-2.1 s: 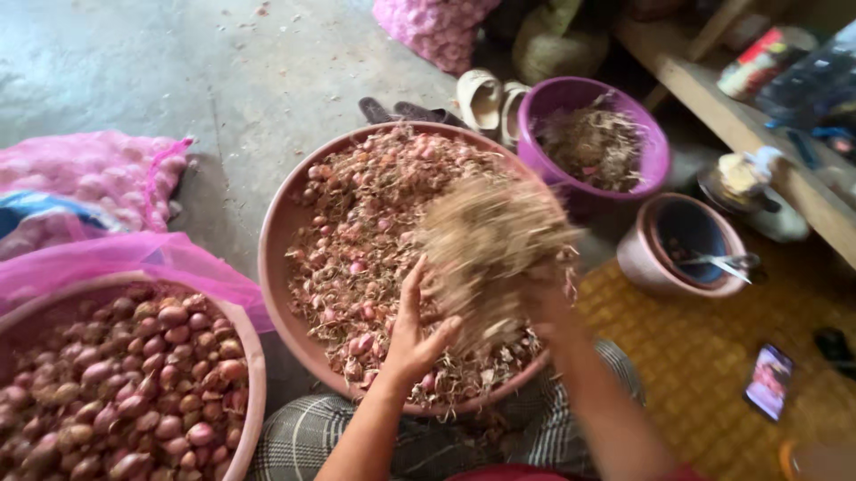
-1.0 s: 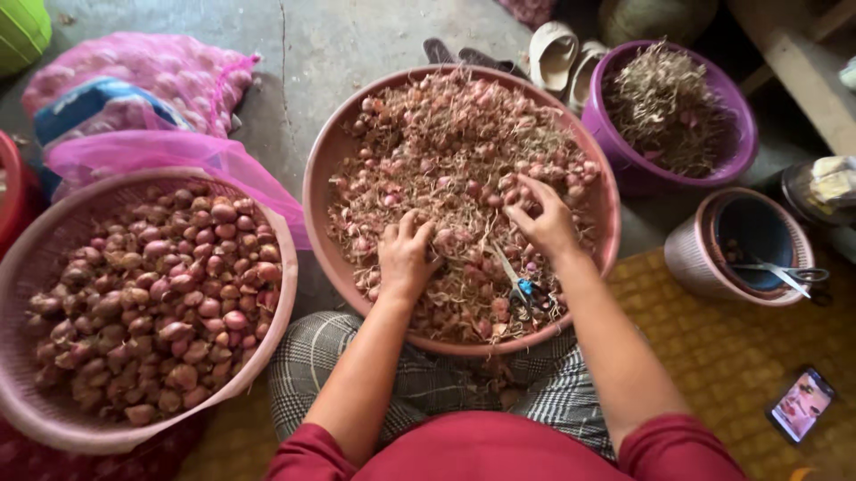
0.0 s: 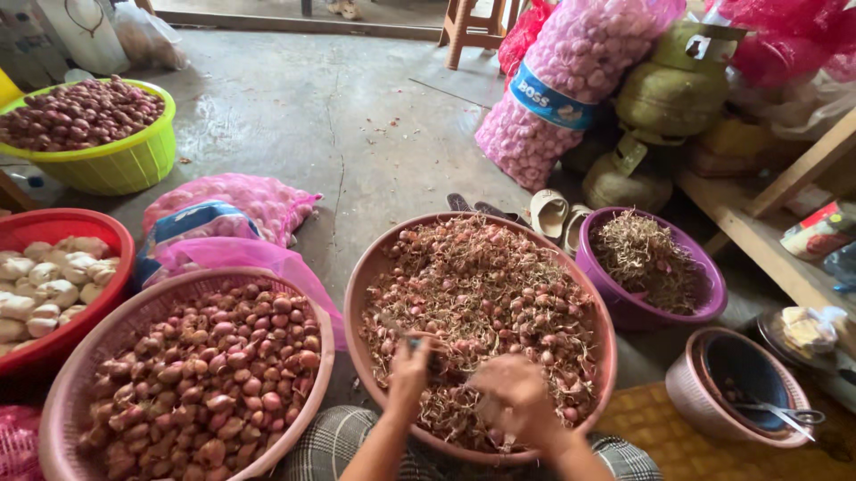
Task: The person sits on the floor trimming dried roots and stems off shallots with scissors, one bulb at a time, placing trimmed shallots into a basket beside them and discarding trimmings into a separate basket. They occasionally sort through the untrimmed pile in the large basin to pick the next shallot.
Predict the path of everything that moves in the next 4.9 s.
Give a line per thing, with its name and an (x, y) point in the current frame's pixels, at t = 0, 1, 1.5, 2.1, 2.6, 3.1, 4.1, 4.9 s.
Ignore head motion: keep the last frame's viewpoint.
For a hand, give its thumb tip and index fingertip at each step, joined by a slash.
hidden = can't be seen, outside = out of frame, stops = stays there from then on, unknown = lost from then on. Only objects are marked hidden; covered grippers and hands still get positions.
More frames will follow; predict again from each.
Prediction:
blue-handled scissors: (420, 347) (473, 428) (474, 435) (476, 441) (482, 439) (460, 416) (553, 378) (510, 378)
handful of untrimmed shallots: hidden (565, 330) (513, 324) (478, 307) (480, 309) (496, 308) hidden hidden
left hand: (427, 341)/(435, 342) (471, 445)/(473, 434) (476, 456)/(487, 427) (482, 463)/(488, 460) (488, 473)/(492, 480) (472, 435)/(487, 449) (449, 384)/(440, 364) (479, 394)/(477, 370)
right hand: (475, 385)/(463, 380) (564, 292)/(592, 277) (522, 354)/(540, 301) (481, 337)/(498, 284) (449, 386)/(436, 347) (478, 363)/(466, 333) (544, 386)/(540, 373) (468, 387)/(484, 363)

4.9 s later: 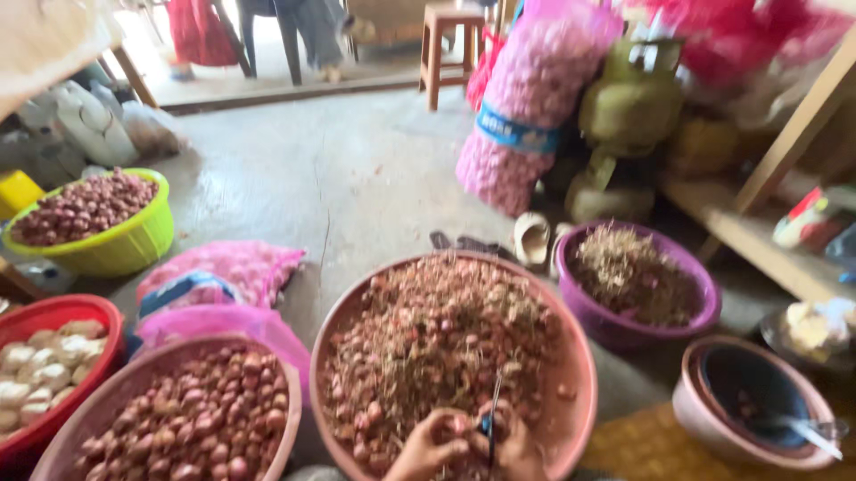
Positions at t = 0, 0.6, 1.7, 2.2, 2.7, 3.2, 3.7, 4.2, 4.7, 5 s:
blue-handled scissors: (491, 420) hidden (516, 456) (517, 468) (516, 475) (508, 465) (534, 441) (531, 454) (508, 466) (507, 465)
small pink shallot: (459, 426) hidden (452, 396) (466, 417) (467, 427) (468, 434) hidden hidden hidden hidden
small pink shallot: hidden hidden hidden hidden hidden hidden hidden (458, 421) (472, 442) (474, 446)
left hand: (470, 439)/(469, 412) (485, 396)/(482, 370) (443, 405)/(446, 388) (462, 426)/(468, 417) (466, 437)/(473, 427) (461, 434)/(468, 426) (442, 413)/(439, 422) (460, 421)/(459, 412) (472, 445)/(469, 430) (473, 450)/(470, 435)
right hand: (456, 432)/(472, 404) (479, 392)/(497, 362) outside/(508, 456) outside/(506, 461) outside/(509, 472) outside/(512, 471) (517, 457)/(518, 441) (510, 474)/(520, 451) outside/(502, 470) outside/(504, 472)

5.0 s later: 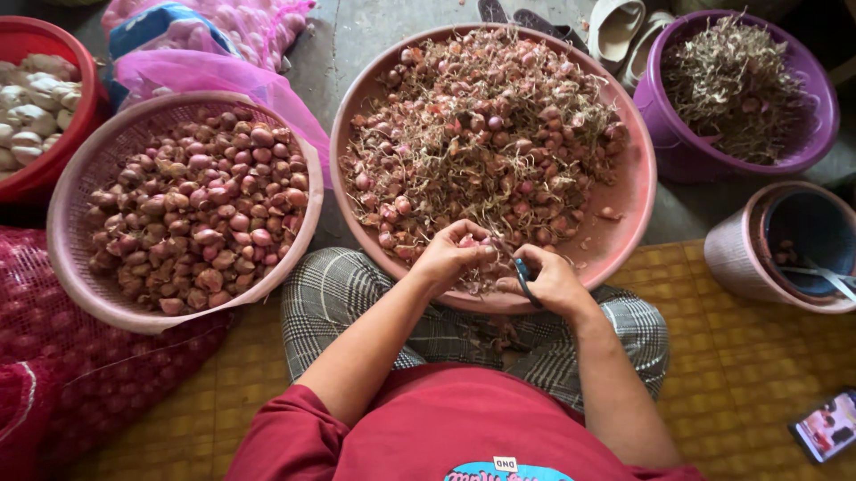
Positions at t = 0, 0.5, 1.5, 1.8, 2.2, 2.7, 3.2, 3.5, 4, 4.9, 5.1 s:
blue-handled scissors: (518, 266) (536, 259) (526, 271) (534, 263) (542, 230) (544, 232) (537, 255) (541, 237) (526, 266) (538, 257) (519, 264)
small pink shallot: (488, 246) (481, 245) (503, 247) (503, 242) (507, 251) (495, 223) (495, 229) (507, 230) (502, 235) (500, 248) (500, 248)
left hand: (487, 249)/(486, 236) (477, 238)/(472, 234) (499, 242)/(502, 236) (497, 243)/(499, 237) (508, 253)/(507, 248) (492, 221)/(491, 217) (501, 228)/(504, 219) (493, 229)/(499, 220) stops
right hand: (500, 285)/(512, 270) (522, 262)/(523, 255) (508, 289)/(523, 268) (513, 274)/(528, 254) (516, 251)/(526, 225) (519, 247)/(532, 228) (517, 260)/(522, 251) (510, 255)/(529, 228) (509, 286)/(527, 266) (515, 270)/(533, 255) (497, 264)/(515, 245)

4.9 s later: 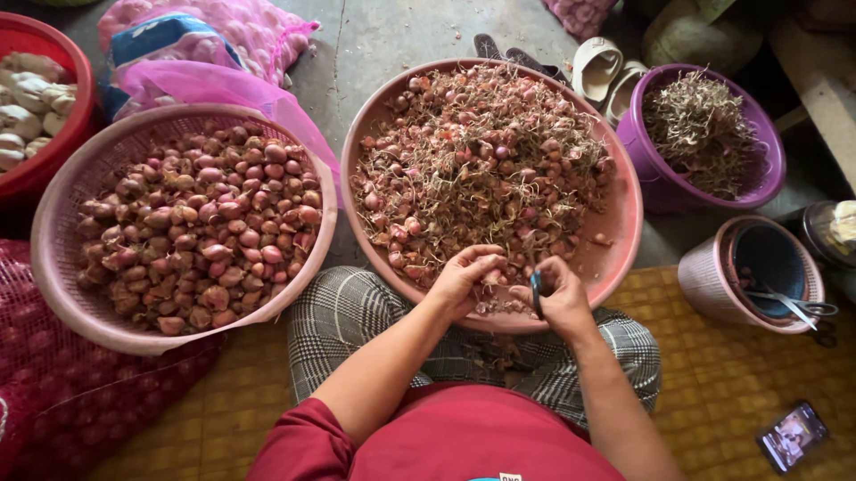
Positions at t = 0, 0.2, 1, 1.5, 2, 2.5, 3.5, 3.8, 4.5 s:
blue-handled scissors: (535, 279) (519, 286) (512, 259) (533, 263) (523, 288) (549, 272) (488, 254) (502, 254) (503, 258)
small pink shallot: (496, 270) (495, 270) (487, 259) (484, 242) (494, 260) hidden hidden hidden hidden
left hand: (491, 258)/(497, 250) (491, 256)/(493, 247) (487, 243)/(487, 242) (488, 241)/(490, 237) (493, 260)/(496, 258) (434, 210)/(433, 211) (476, 249)/(474, 252) (476, 257)/(482, 255) (480, 267)/(476, 262)
right hand: (513, 292)/(529, 278) (498, 286)/(516, 267) (489, 261)/(500, 245) (504, 267)/(526, 246) (506, 306)/(520, 289) (529, 280)/(532, 273) (463, 259)/(477, 235) (479, 254)/(488, 239) (486, 267)/(489, 241)

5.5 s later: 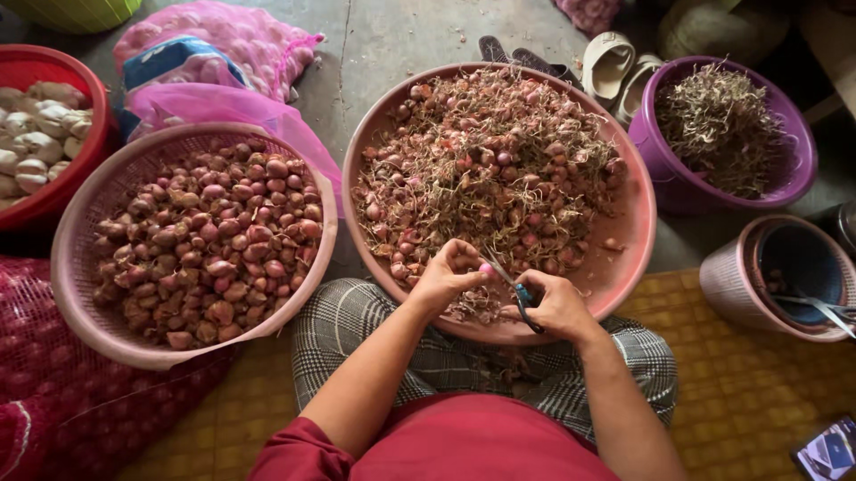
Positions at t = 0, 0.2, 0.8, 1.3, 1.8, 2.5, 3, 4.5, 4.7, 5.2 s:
blue-handled scissors: (516, 289) (526, 285) (509, 295) (521, 285) (527, 273) (518, 291) (562, 271) (529, 285) (528, 277) (524, 266)
small pink shallot: (486, 270) (486, 267) (469, 244) (483, 259) (498, 286) (485, 263) hidden hidden hidden hidden
small pink shallot: hidden hidden hidden hidden hidden hidden hidden (484, 273) (487, 284) (497, 287)
left hand: (486, 273)/(475, 254) (482, 270)/(481, 246) (466, 249)/(461, 235) (482, 266)/(482, 247) (498, 290)/(500, 274) (487, 270)/(482, 255) (468, 255)/(466, 250) (486, 276)/(481, 257) (498, 292)/(483, 271) (499, 287)/(495, 282)
right hand: (504, 311)/(515, 291) (513, 297)/(520, 283) (488, 315)/(506, 294) (500, 294)/(511, 281) (501, 286)/(508, 265) (501, 315)/(521, 294) (540, 276)/(548, 264) (506, 294)/(516, 276) (502, 288)/(519, 269) (491, 271)/(501, 254)

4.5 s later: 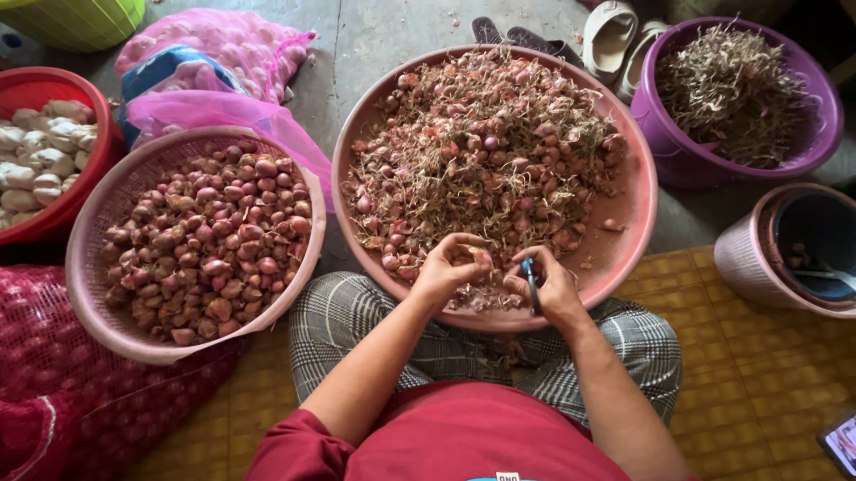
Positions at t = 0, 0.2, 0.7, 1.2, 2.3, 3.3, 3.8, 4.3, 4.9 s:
blue-handled scissors: (530, 271) (527, 263) (526, 252) (527, 253) (539, 253) (516, 254) (506, 274) (511, 276) (601, 256)
small pink shallot: (484, 261) (488, 272) (500, 275) (494, 287) hidden hidden hidden hidden hidden
left hand: (485, 263)/(481, 244) (499, 279)/(484, 259) (501, 275)/(498, 269) (487, 289)/(486, 286) (475, 263)/(479, 255) (484, 251)/(482, 251) (491, 257)/(487, 255) (485, 249)/(483, 244) (480, 256)/(474, 256)
right hand: (506, 282)/(516, 262) (500, 275)/(517, 256) (492, 259)/(502, 241) (502, 276)/(503, 255) (515, 256)/(528, 240) (496, 265)/(514, 242) (496, 293)/(512, 280) (496, 297)/(517, 277) (574, 258)/(590, 239)

